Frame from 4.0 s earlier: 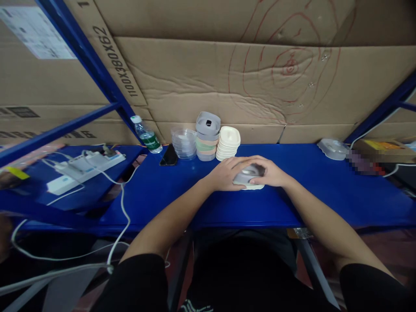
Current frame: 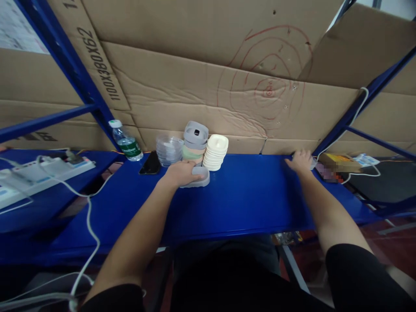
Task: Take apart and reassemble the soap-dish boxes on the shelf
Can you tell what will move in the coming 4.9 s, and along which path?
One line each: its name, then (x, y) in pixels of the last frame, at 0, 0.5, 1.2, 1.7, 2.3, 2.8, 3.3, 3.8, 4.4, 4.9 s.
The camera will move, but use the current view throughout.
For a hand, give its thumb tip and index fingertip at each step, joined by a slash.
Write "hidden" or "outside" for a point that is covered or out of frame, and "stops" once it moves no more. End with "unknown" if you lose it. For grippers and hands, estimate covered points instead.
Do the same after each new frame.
gray slotted soap tray: (196, 177) (197, 177) (208, 181) stops
clear soap dish lid: hidden (289, 159) (237, 173) (232, 167) (153, 127) (170, 143) stops
gray slotted soap tray: hidden (289, 163) (237, 180) (236, 184) (235, 184) (236, 184) (233, 179) (225, 179) (192, 166) (194, 172)
cream soap dish base: hidden hidden (236, 189) (245, 194) (245, 194) (245, 194) (245, 194) (245, 194) (241, 188) (242, 187)
left hand: (204, 176)/(197, 167) (202, 175)/(197, 166) (222, 180)/(223, 164) (216, 167)/(220, 156) (145, 140)/(139, 132) (156, 138)/(150, 135) (214, 170)/(211, 163) (209, 166)/(212, 159) (180, 166)/(179, 171) (181, 170)/(178, 174)
right hand: (287, 159)/(297, 151) (281, 165)/(293, 158) (241, 187)/(237, 168) (247, 168)/(234, 161) (236, 175)/(234, 168) (236, 176)/(233, 170) (234, 192)/(229, 172) (246, 175)/(234, 171) (235, 177)/(234, 169) (236, 175)/(234, 168)

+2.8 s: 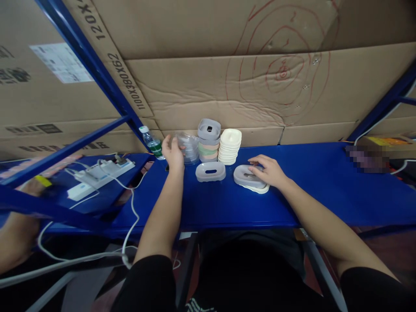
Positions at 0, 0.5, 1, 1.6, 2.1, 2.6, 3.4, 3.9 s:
gray slotted soap tray: (250, 177) (247, 172) (238, 172) (209, 161) (211, 167) stops
cream soap dish base: (254, 188) (254, 188) (254, 188) (253, 181) (254, 180) (253, 180) (251, 177) (260, 147)
left hand: (174, 138)/(169, 136) (226, 164)/(224, 157) (222, 161)/(225, 153) (196, 162)/(196, 166) (199, 165)/(196, 170) (200, 163)/(195, 170) (204, 153)/(196, 161) (241, 180)/(242, 173)
right hand: (249, 169)/(246, 162) (249, 185)/(243, 165) (258, 167)/(247, 164) (249, 170)/(248, 161) (250, 168)/(248, 161) (253, 172)/(251, 164) (258, 173)/(257, 173) (263, 151)/(267, 148)

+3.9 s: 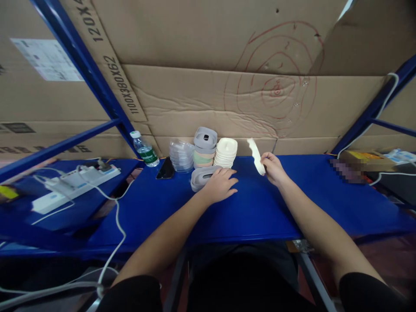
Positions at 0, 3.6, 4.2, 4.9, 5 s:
cream soap dish base: (256, 157) (226, 143) stops
left hand: (236, 189)/(237, 182) (232, 187)/(231, 180) (233, 186)/(233, 176) (248, 202)/(246, 186) (247, 202)/(246, 186)

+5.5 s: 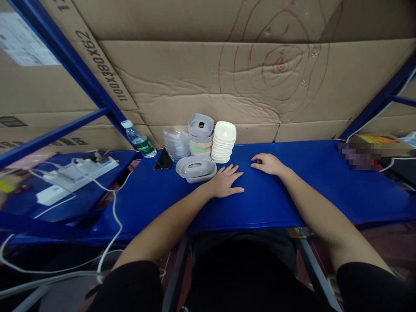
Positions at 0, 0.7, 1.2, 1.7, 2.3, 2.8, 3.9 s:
cream soap dish base: (225, 131) (225, 131) (225, 131) (225, 131) (225, 131) (235, 126) (252, 170)
right hand: (252, 165)/(251, 162) (252, 165)/(251, 162) (252, 165)/(251, 162) (236, 145)/(238, 133) (228, 144)/(228, 139) (238, 141)/(240, 137) (259, 171)/(257, 167)

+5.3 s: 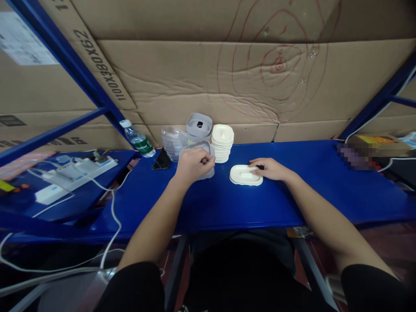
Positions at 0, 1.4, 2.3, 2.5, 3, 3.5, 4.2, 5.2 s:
clear soap dish lid: (174, 138) (174, 138) (174, 136) (175, 137) (174, 137) (200, 143) (247, 154) (245, 165)
gray slotted soap tray: (202, 153) (246, 169) (245, 171) stops
left hand: (212, 158)/(206, 165) (239, 180)/(236, 170) (191, 143)/(185, 134) (180, 140)/(167, 128) (177, 141)/(172, 135) unknown
right hand: (252, 173)/(247, 168) (253, 186)/(247, 160) (251, 186)/(247, 159) (251, 185)/(247, 159) (251, 185)/(247, 159) (250, 180)/(247, 155) (258, 157)/(262, 162) (257, 160)/(266, 175)

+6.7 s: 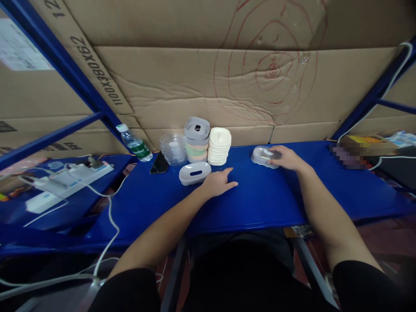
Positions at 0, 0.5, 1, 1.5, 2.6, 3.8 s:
cream soap dish base: (220, 137) (220, 137) (220, 137) (220, 137) (220, 137) (239, 179)
clear soap dish lid: (266, 154) (304, 143) (321, 142) stops
gray slotted soap tray: (265, 159) (303, 147) (320, 146) (319, 146) (321, 149) (321, 149)
cream soap dish base: (265, 164) (302, 151) (318, 149) (318, 149) (320, 154) (320, 154)
left hand: (236, 184)/(232, 169) (235, 186)/(235, 175) (234, 188)/(235, 176) (219, 172)/(212, 172) (209, 180)/(208, 176) (220, 170)/(216, 166)
right hand: (269, 162)/(268, 152) (294, 154)/(301, 147) (308, 148)/(320, 144) (311, 147)/(321, 145) (226, 149)/(223, 142) (236, 175)/(235, 166)

